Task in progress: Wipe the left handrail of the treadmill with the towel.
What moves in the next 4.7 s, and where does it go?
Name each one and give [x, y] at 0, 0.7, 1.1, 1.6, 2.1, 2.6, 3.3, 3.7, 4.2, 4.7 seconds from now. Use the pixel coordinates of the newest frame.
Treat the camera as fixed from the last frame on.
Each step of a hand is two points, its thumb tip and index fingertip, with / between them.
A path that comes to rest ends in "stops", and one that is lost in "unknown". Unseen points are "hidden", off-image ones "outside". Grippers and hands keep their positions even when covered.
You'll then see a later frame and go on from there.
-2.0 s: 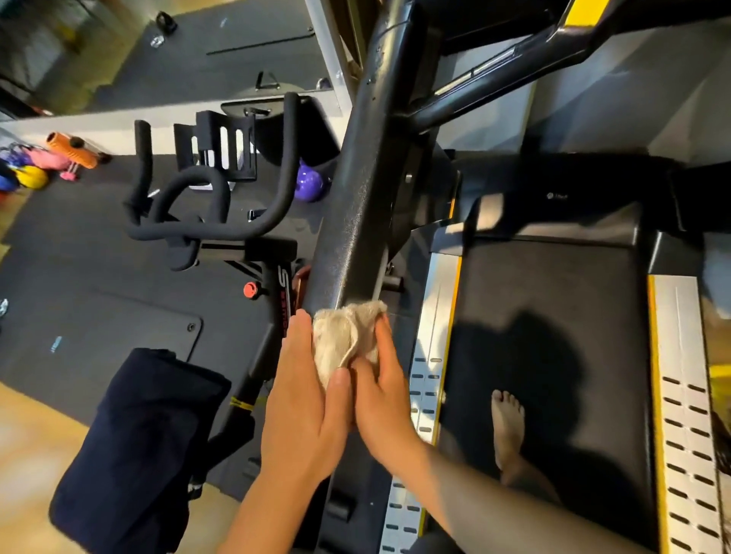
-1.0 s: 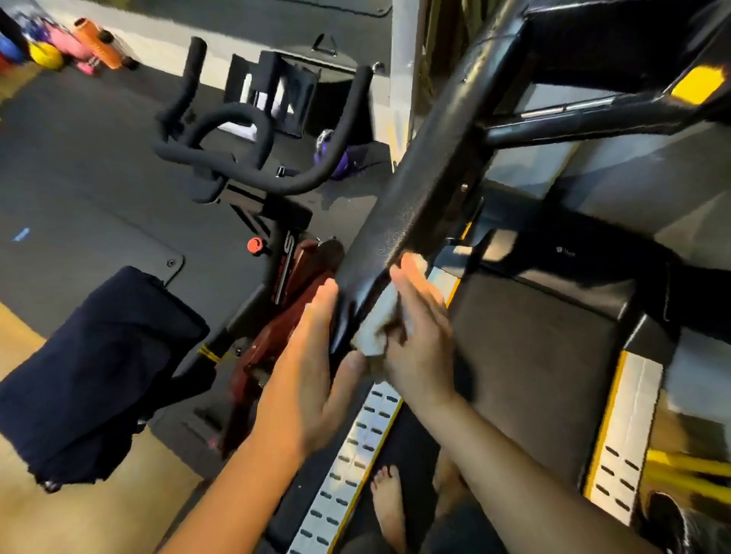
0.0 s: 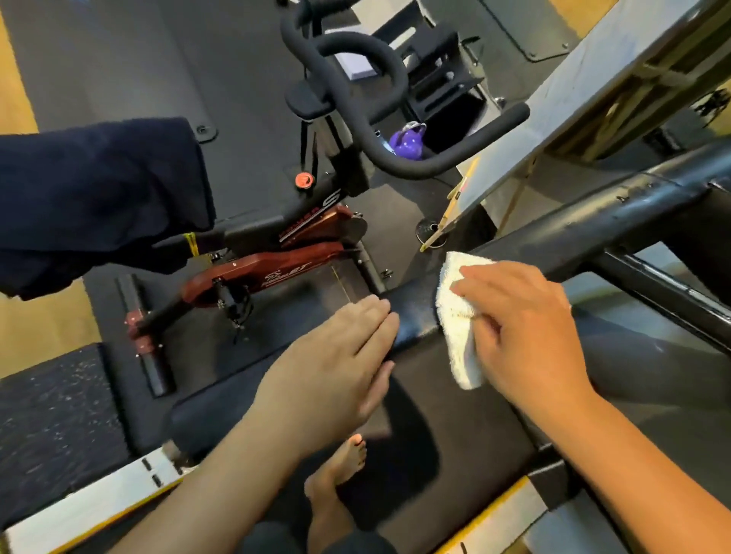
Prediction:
small white towel: [459, 314] [446, 293] [407, 310] [420, 268] [417, 286] [455, 284] [488, 269] [479, 289] [468, 311] [502, 305]
left hand: [386, 366]/[389, 321] [444, 306]/[438, 276] [396, 306]/[403, 280] [423, 240]/[452, 260] [439, 264]/[453, 279] [459, 245]/[476, 237] [493, 298]/[516, 262] [481, 329]/[504, 277] [458, 352]/[501, 299] [497, 340]/[518, 299]
right hand: [486, 319]/[454, 289] [444, 300]/[456, 273] [417, 279]/[445, 276] [421, 261]/[438, 257] [409, 281]/[444, 269] [453, 298]/[467, 281] [510, 298]/[519, 285] [482, 327]/[489, 311] [445, 354]/[488, 320] [470, 333]/[508, 304]

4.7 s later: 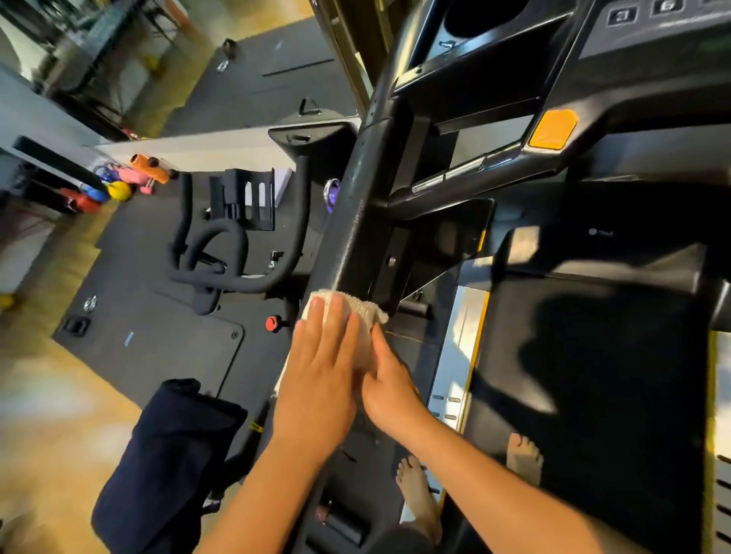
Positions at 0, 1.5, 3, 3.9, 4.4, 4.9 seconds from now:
small white towel: [346, 329] [375, 296] [322, 298] [311, 328] [329, 336] [317, 307]
left hand: [345, 366]/[348, 317] [381, 346]/[371, 289] [303, 298]/[303, 265] [303, 299]/[322, 284] [330, 339]/[338, 317] [305, 302]/[317, 282]
right hand: [353, 364]/[366, 313] [386, 303]/[383, 284] [330, 294]/[328, 270] [286, 310]/[311, 290] [285, 314]/[320, 308] [306, 305]/[325, 293]

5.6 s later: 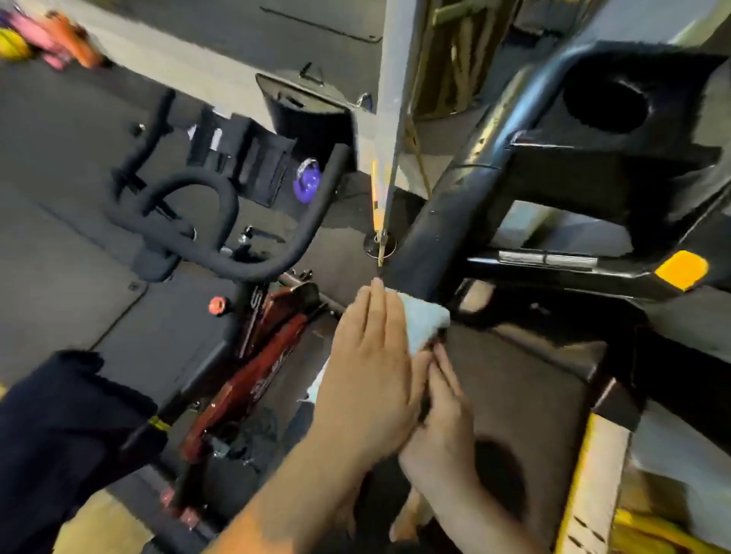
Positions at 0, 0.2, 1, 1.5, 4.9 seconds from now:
small white towel: [400, 337] [440, 306] [471, 297] [437, 284] [431, 238]
left hand: [422, 350]/[386, 301] [423, 336]/[422, 269] [458, 335]/[487, 279] [422, 332]/[429, 282] [432, 203]/[440, 209]
right hand: [401, 382]/[420, 337] [398, 345]/[418, 303] [442, 311]/[436, 284] [446, 314]/[449, 263] [412, 231]/[424, 193]

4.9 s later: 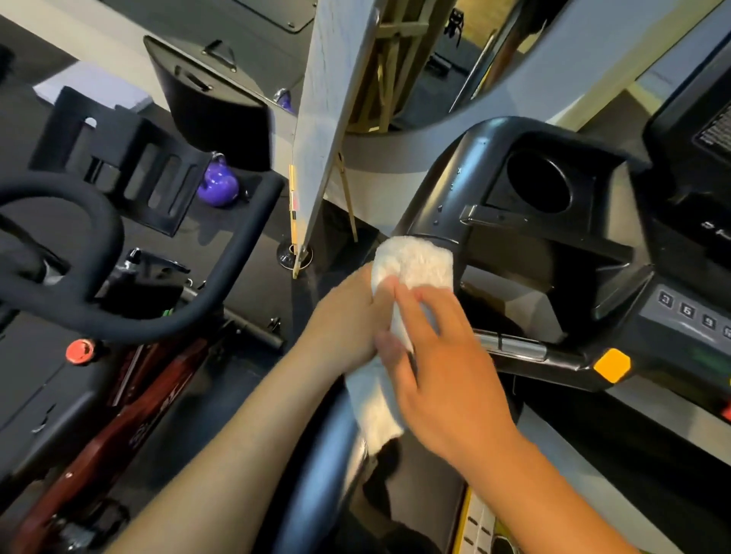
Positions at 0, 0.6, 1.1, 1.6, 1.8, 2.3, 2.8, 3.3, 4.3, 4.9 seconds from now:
small white towel: [397, 326] [409, 301] [429, 304] [434, 293] [403, 321] [403, 290] [393, 284] [384, 299] [567, 343] [539, 340]
left hand: [395, 280]/[399, 280] [435, 329]/[439, 267] [453, 314]/[449, 258] [443, 308]/[435, 252] [425, 360]/[430, 291] [368, 304]/[368, 271] [351, 311]/[349, 290] [352, 323]/[354, 285] [451, 379]/[456, 339] [437, 361]/[436, 280]
right hand: [386, 332]/[393, 277] [449, 308]/[441, 271] [465, 295]/[459, 280] [456, 302]/[442, 264] [434, 331]/[427, 285] [369, 313]/[372, 272] [354, 299]/[356, 278] [369, 337]/[385, 292] [585, 370]/[582, 333] [556, 422]/[549, 361]

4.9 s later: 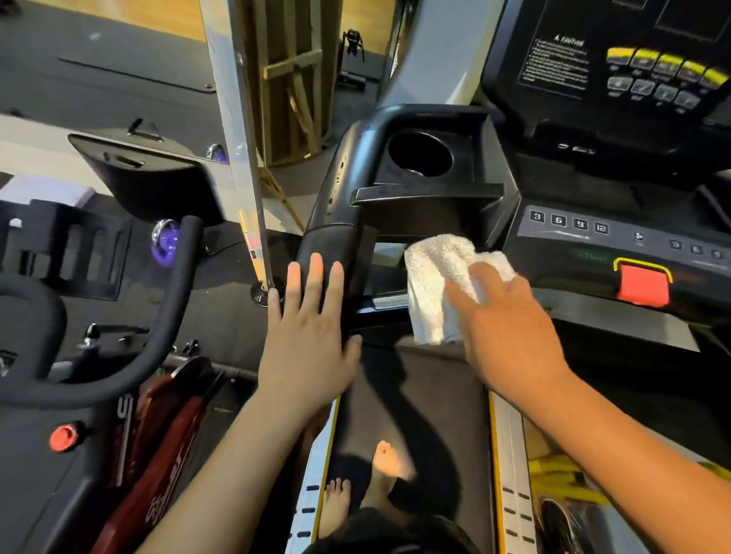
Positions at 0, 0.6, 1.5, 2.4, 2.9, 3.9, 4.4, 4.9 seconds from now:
small white towel: [445, 286] [421, 282] [402, 292] [479, 250] [313, 243] [332, 244] [285, 265] [315, 236]
left hand: [359, 330]/[333, 260] [357, 330]/[332, 268] [350, 286]/[338, 243] [351, 281]/[333, 238] [295, 272]/[261, 234] [320, 182]/[333, 206] unknown
right hand: [479, 351]/[457, 301] [417, 319]/[409, 283] [380, 319]/[374, 287] [462, 205]/[463, 205] [299, 241]/[303, 215] [339, 236]/[335, 218] [296, 265]/[309, 245] [297, 238]/[320, 214]

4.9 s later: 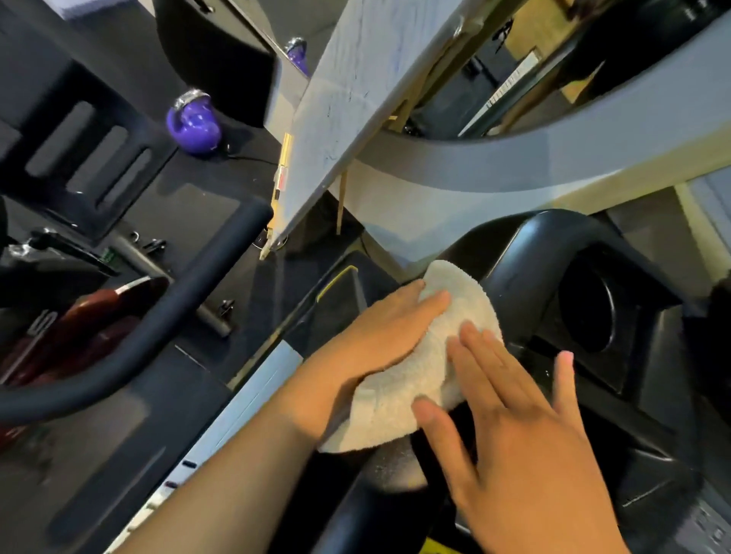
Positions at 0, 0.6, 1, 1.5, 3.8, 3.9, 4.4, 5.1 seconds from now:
small white towel: [423, 360] [478, 277] [515, 258] [547, 245] [429, 314] [479, 288] [543, 252] [524, 268]
left hand: [445, 285]/[433, 275] [486, 264]/[477, 234] [545, 249]/[509, 225] [558, 236]/[534, 209] [446, 275]/[441, 268] [487, 269]/[472, 255] [539, 242]/[535, 202] [524, 255]/[522, 213]
right hand: [423, 400]/[452, 346] [482, 325]/[491, 276] [552, 295]/[525, 254] [570, 299]/[561, 242] [489, 289]/[466, 286] [535, 293]/[503, 274] [558, 300]/[557, 251] [557, 325]/[550, 267]

